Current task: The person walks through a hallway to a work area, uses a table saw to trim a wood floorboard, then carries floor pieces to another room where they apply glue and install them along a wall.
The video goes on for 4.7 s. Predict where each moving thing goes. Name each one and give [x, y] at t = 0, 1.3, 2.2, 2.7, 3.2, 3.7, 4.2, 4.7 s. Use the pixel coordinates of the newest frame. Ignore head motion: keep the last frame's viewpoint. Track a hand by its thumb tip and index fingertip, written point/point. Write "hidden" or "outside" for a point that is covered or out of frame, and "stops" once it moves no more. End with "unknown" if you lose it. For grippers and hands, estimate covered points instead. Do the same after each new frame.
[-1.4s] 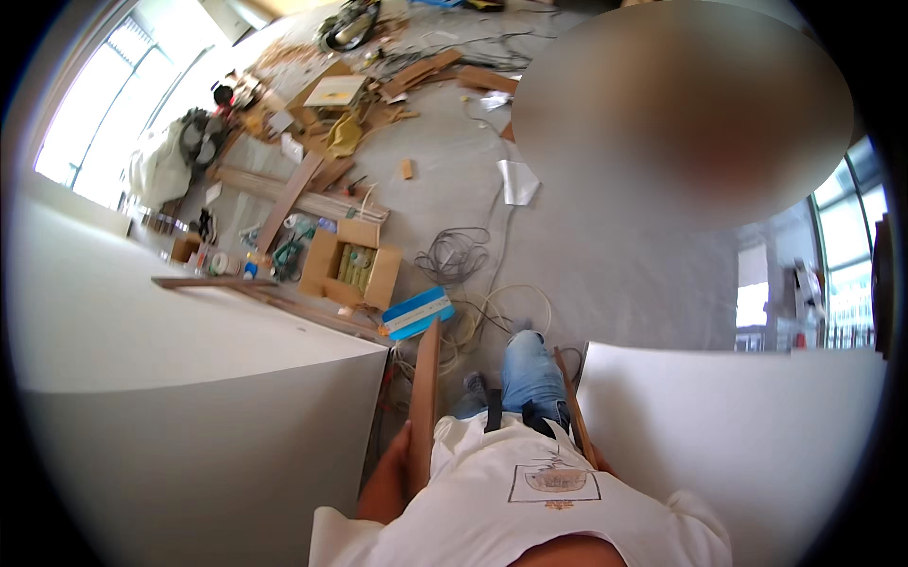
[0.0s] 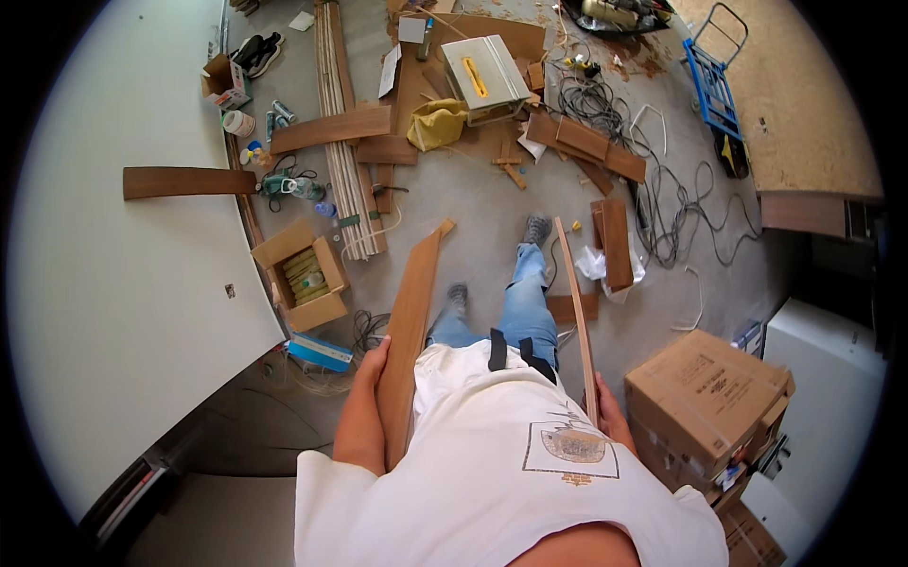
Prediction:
brown wood floorboard: [579, 319] [514, 97] [533, 87] [533, 88] [532, 87] [527, 83] [522, 86] [495, 102]
brown wood floorboard: [406, 340] [427, 216] [455, 217] stops
left hand: [389, 336]/[392, 353] [433, 244]/[432, 257] [467, 250]/[469, 259] [429, 223]/[424, 225] [399, 217]/[382, 213] [401, 217]/[383, 215] [408, 219]/[391, 217] [451, 162]/[452, 161]
right hand: [598, 374]/[581, 382] [519, 80]/[523, 91] [551, 87]/[545, 90] [547, 85]/[542, 88] [551, 90]/[546, 95] [541, 84]/[537, 90] [539, 85]/[532, 91] [516, 94]/[506, 101]

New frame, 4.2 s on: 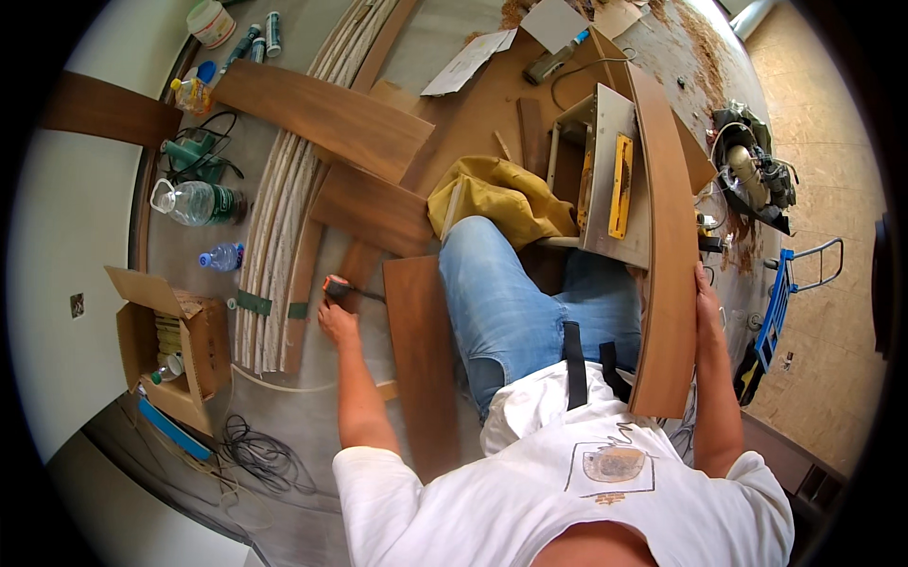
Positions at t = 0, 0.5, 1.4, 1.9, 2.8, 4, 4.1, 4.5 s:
brown wood floorboard: [670, 241] [617, 239] [641, 179] [657, 149] [658, 138] [665, 159] stops
left hand: [354, 314]/[330, 297] [486, 320]/[485, 307] [588, 190]/[558, 172] [576, 109]/[545, 80] [586, 115]/[554, 85] [576, 120]/[548, 91] stops
right hand: [699, 264]/[677, 259] [659, 252]/[634, 250] [680, 188]/[678, 191] [686, 190]/[683, 193] [655, 173]/[649, 168] [695, 195]/[693, 192] stops

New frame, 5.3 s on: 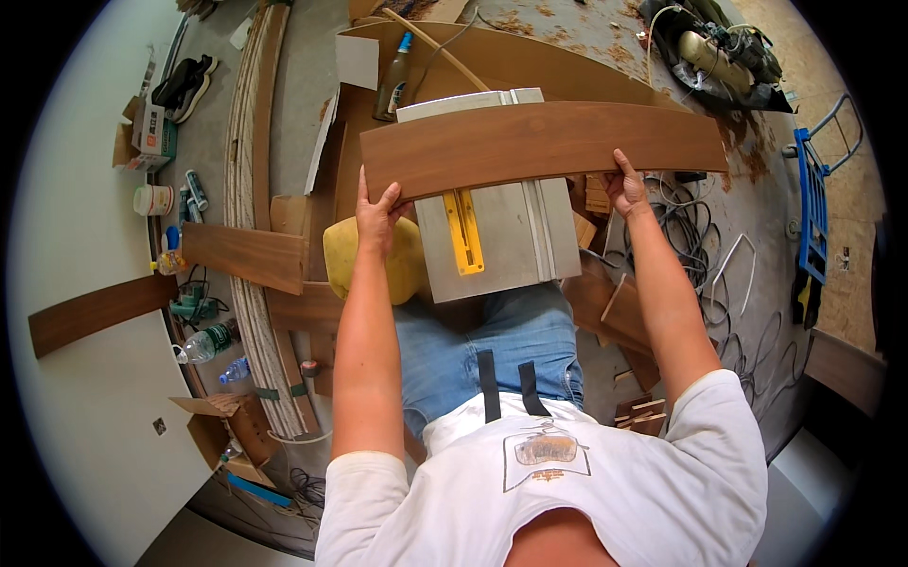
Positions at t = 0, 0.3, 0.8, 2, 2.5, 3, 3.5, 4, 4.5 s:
brown wood floorboard: [543, 140] [556, 155] [574, 188] [627, 230] [688, 299] [643, 321] [624, 302] [669, 334] [669, 334]
short square floorboard offcut: hidden hidden hidden [425, 240] [342, 312] [313, 420] [350, 436] [354, 432] [362, 429]
left hand: [398, 186]/[370, 165] [400, 196]/[371, 175] [404, 217]/[375, 194] [413, 268]/[385, 242] [337, 345]/[308, 331] [326, 429]/[314, 434] [364, 442]/[353, 449] [368, 440]/[356, 445] [383, 432]/[381, 437]
right hand: [616, 153]/[614, 148] [619, 162]/[615, 158] [622, 182]/[617, 177] [645, 221]/[641, 212] [717, 281]/[711, 276] [681, 331]/[676, 330] [664, 322]/[658, 322] [632, 303]/[628, 307] [601, 298]/[597, 302]

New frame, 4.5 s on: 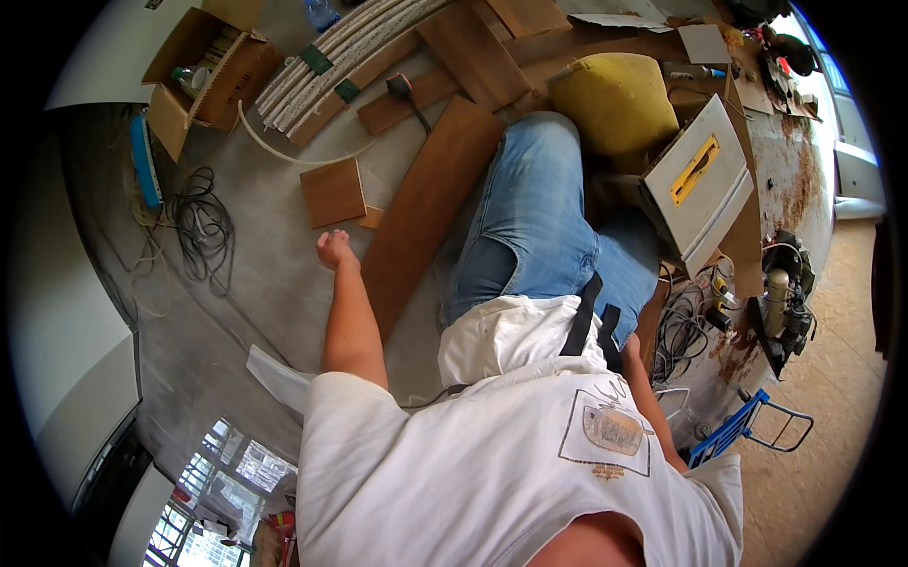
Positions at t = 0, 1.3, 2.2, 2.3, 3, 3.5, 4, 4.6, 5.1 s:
brown wood floorboard: [423, 213] [558, 221] [688, 218] [692, 207] [713, 138] [720, 117] [716, 118] stops
red pencil: hidden [742, 321] [693, 308] [696, 297] [733, 210] [746, 161] [744, 164] [742, 167] [739, 171]
left hand: [343, 225]/[331, 227] [641, 241]/[627, 213] [650, 271]/[660, 269] [643, 258]/[653, 256] [701, 150]/[702, 138] [707, 119]/[705, 103] [703, 118]/[705, 102] unknown
right hand: [620, 322]/[610, 321] [707, 329]/[736, 316] [684, 294]/[666, 298] [689, 278]/[671, 284] [721, 174]/[709, 183] [732, 144]/[732, 156] [730, 144]/[735, 154] [728, 148]/[735, 157] [725, 152]/[732, 161]

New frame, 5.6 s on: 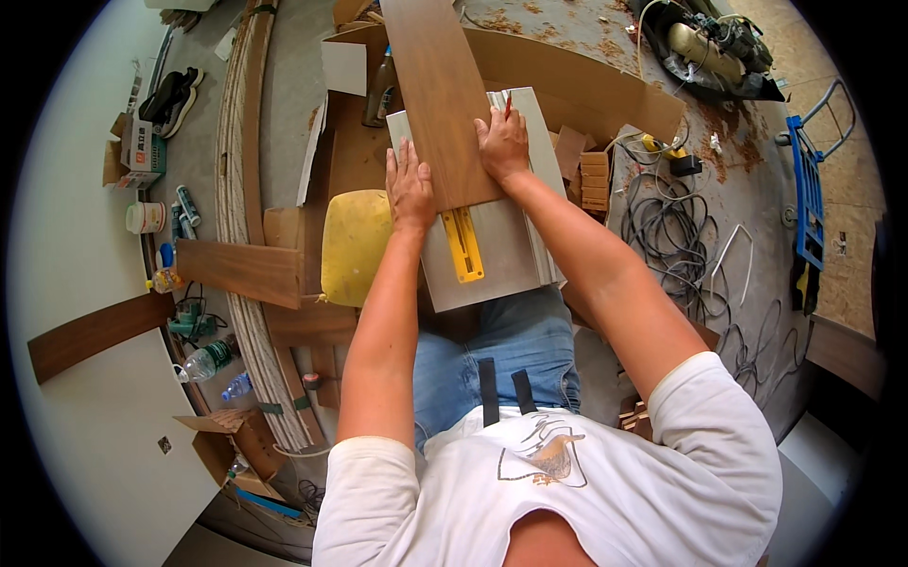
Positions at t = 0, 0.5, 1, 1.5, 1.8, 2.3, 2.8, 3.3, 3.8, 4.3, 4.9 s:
brown wood floorboard: [443, 99] [445, 107] [453, 114] [457, 129] [459, 138] [455, 159] [454, 162] [461, 174] [466, 191] [474, 200] [473, 215]
red pencil: [508, 106] [512, 119] [519, 137] [525, 155] [530, 165] [531, 190] [529, 202] [527, 202] [534, 225] [538, 233] [547, 243]
left hand: [424, 166]/[410, 144] [427, 179]/[415, 158] [431, 199]/[419, 174] [438, 218]/[424, 192] [444, 228]/[428, 202] [447, 252]/[433, 225] [450, 271]/[433, 248] [469, 291]/[440, 266] [475, 313]/[447, 286] [476, 319]/[450, 290] [474, 308]/[448, 276]
right hand: [477, 123]/[494, 109] [480, 137]/[497, 123] [487, 156]/[505, 141] [493, 173]/[511, 157] [498, 183]/[515, 166] [502, 205]/[517, 188] [502, 219]/[518, 200] [503, 219]/[519, 199] [509, 241]/[525, 222] [510, 250]/[527, 232] [515, 260]/[533, 240]

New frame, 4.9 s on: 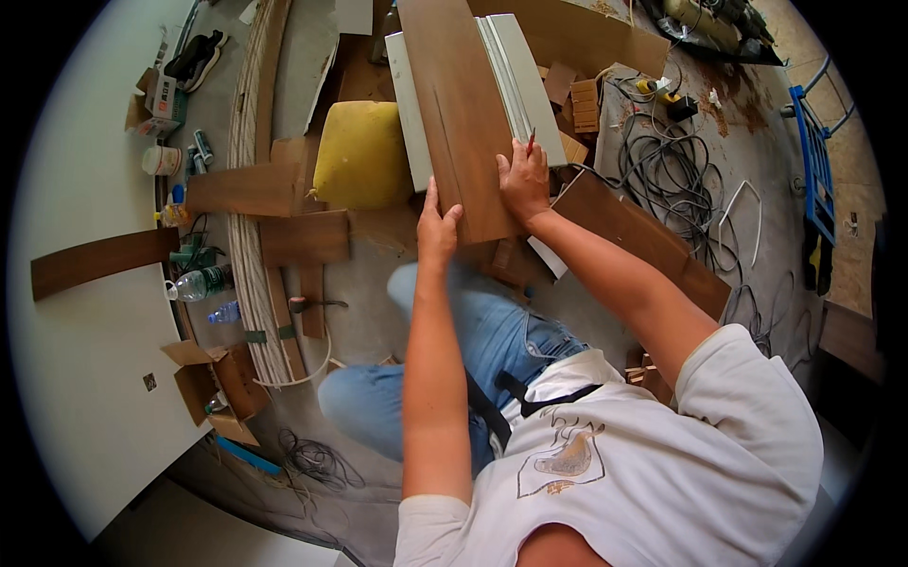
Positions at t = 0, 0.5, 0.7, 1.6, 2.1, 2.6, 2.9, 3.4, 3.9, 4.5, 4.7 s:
brown wood floorboard: [457, 113] [456, 110] [455, 111] [463, 123] [470, 141] [472, 158] [475, 162] [479, 174] [479, 182] stops
red pencil: [531, 143] [527, 142] [527, 147] [542, 196] [546, 226] [548, 243] [551, 254] [554, 277] [557, 292] stops
left hand: [458, 205]/[433, 176] [458, 203]/[434, 174] [457, 211]/[434, 179] [470, 260]/[447, 226] [474, 290]/[450, 255] [476, 310]/[452, 274] [481, 320]/[454, 284] [484, 340]/[459, 301] [485, 355]/[460, 317] stops
right hand: [500, 159]/[517, 141] [498, 157]/[515, 139] [498, 164]/[515, 146] [513, 209]/[530, 186] [516, 239]/[536, 212] [517, 261]/[536, 232] [520, 271]/[540, 241] [524, 292]/[544, 263] [528, 310]/[547, 279] stops

